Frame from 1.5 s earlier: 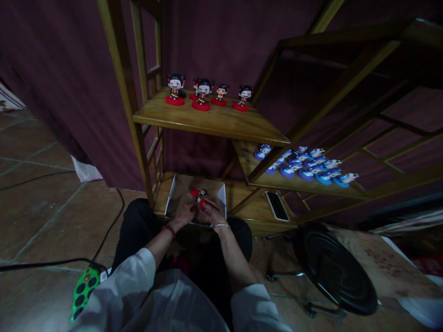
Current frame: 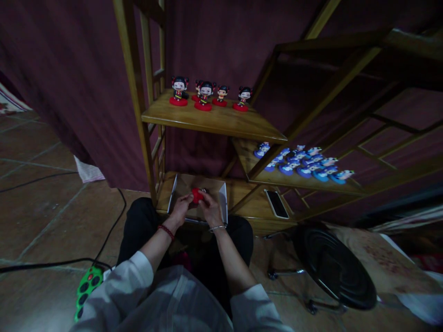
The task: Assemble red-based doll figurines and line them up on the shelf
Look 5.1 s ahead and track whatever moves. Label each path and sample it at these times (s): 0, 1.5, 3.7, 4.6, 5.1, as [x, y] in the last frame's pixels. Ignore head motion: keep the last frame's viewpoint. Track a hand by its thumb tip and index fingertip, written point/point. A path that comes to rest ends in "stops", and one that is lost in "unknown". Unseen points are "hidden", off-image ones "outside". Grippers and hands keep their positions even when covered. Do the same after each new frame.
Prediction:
round red base: [196, 195] [193, 206] [193, 211] hidden hidden
left hand: [196, 195]/[196, 197] [191, 203]/[192, 203] [191, 199]/[191, 199] [200, 197]/[200, 196] [201, 198]/[199, 197]
right hand: [199, 201]/[198, 191] [197, 208]/[196, 204] [204, 203]/[205, 200] [204, 200]/[204, 197] [201, 199]/[199, 196]

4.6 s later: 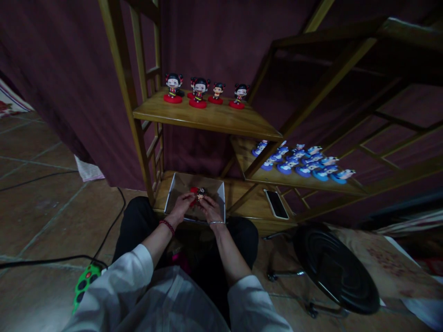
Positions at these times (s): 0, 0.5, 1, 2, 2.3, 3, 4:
right hand: [200, 199]/[201, 196] [197, 198]/[196, 195] [198, 198]/[197, 196] [198, 200]/[198, 196] [198, 200]/[199, 196] [195, 200]/[196, 197] [192, 204]/[193, 196]

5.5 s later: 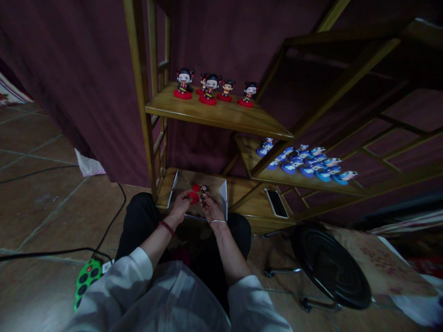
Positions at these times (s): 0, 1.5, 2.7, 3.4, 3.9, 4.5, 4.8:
small black-haired doll figurine: [203, 196] [208, 190] stops
round red base: [193, 197] [198, 191] stops
right hand: [205, 196]/[205, 193] [207, 192]/[211, 185] [206, 191]/[210, 185] [205, 193]/[208, 185] [204, 194]/[206, 187] stops

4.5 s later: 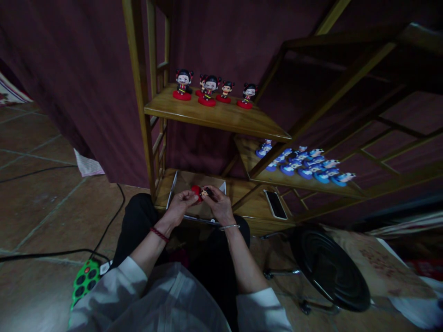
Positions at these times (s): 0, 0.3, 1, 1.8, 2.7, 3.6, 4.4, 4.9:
small black-haired doll figurine: [206, 192] [206, 192] [205, 186] [208, 177] [220, 164] [241, 145] [258, 103] [249, 100]
round red base: [197, 193] [197, 193] [199, 190] [205, 183] [216, 170] [237, 155] [253, 115] [245, 112]
left hand: [201, 197]/[198, 195] [200, 197]/[198, 197] [198, 190]/[197, 192] [201, 183]/[199, 183] [213, 171]/[209, 165] [232, 157]/[231, 150] [246, 119]/[241, 115] [239, 113]/[235, 112]
right hand: [203, 196]/[204, 188] [203, 196]/[203, 188] [205, 191]/[205, 177] [205, 189]/[210, 169] [216, 178]/[220, 164] [240, 163]/[249, 152] [254, 123]/[261, 95] [245, 118]/[249, 98]

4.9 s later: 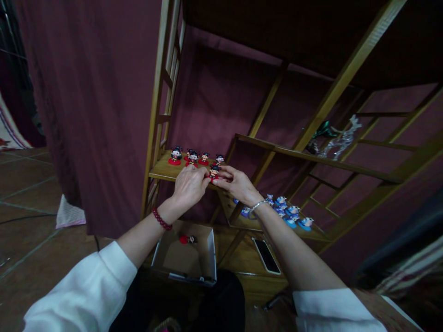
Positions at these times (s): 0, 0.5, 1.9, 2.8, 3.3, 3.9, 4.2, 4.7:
small black-haired doll figurine: [215, 172] [212, 169] [210, 164] stops
round red base: [213, 178] [211, 174] [209, 168] stops
left hand: [209, 179]/[208, 177] [213, 183]/[210, 181] [221, 180]/[208, 174] stops
right hand: [213, 183]/[215, 170] [212, 179]/[215, 168] [210, 172]/[212, 165] [210, 173]/[210, 163] [210, 173]/[210, 164] [209, 173]/[208, 164] [210, 173]/[210, 164] [212, 172]/[212, 163]

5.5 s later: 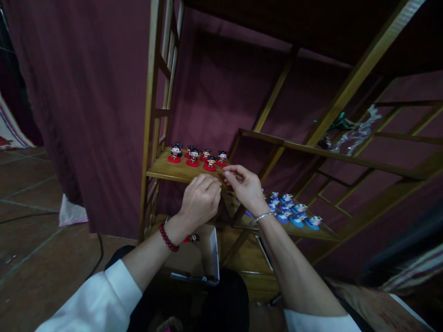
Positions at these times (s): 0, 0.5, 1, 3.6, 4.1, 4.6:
left hand: [220, 189]/[223, 185] [216, 205]/[223, 199] [204, 224]/[208, 222] [178, 259]/[182, 251] [181, 258]/[184, 248] [181, 257]/[184, 248]
right hand: [225, 173]/[223, 171] [222, 191]/[218, 188] [209, 214]/[204, 212] unknown

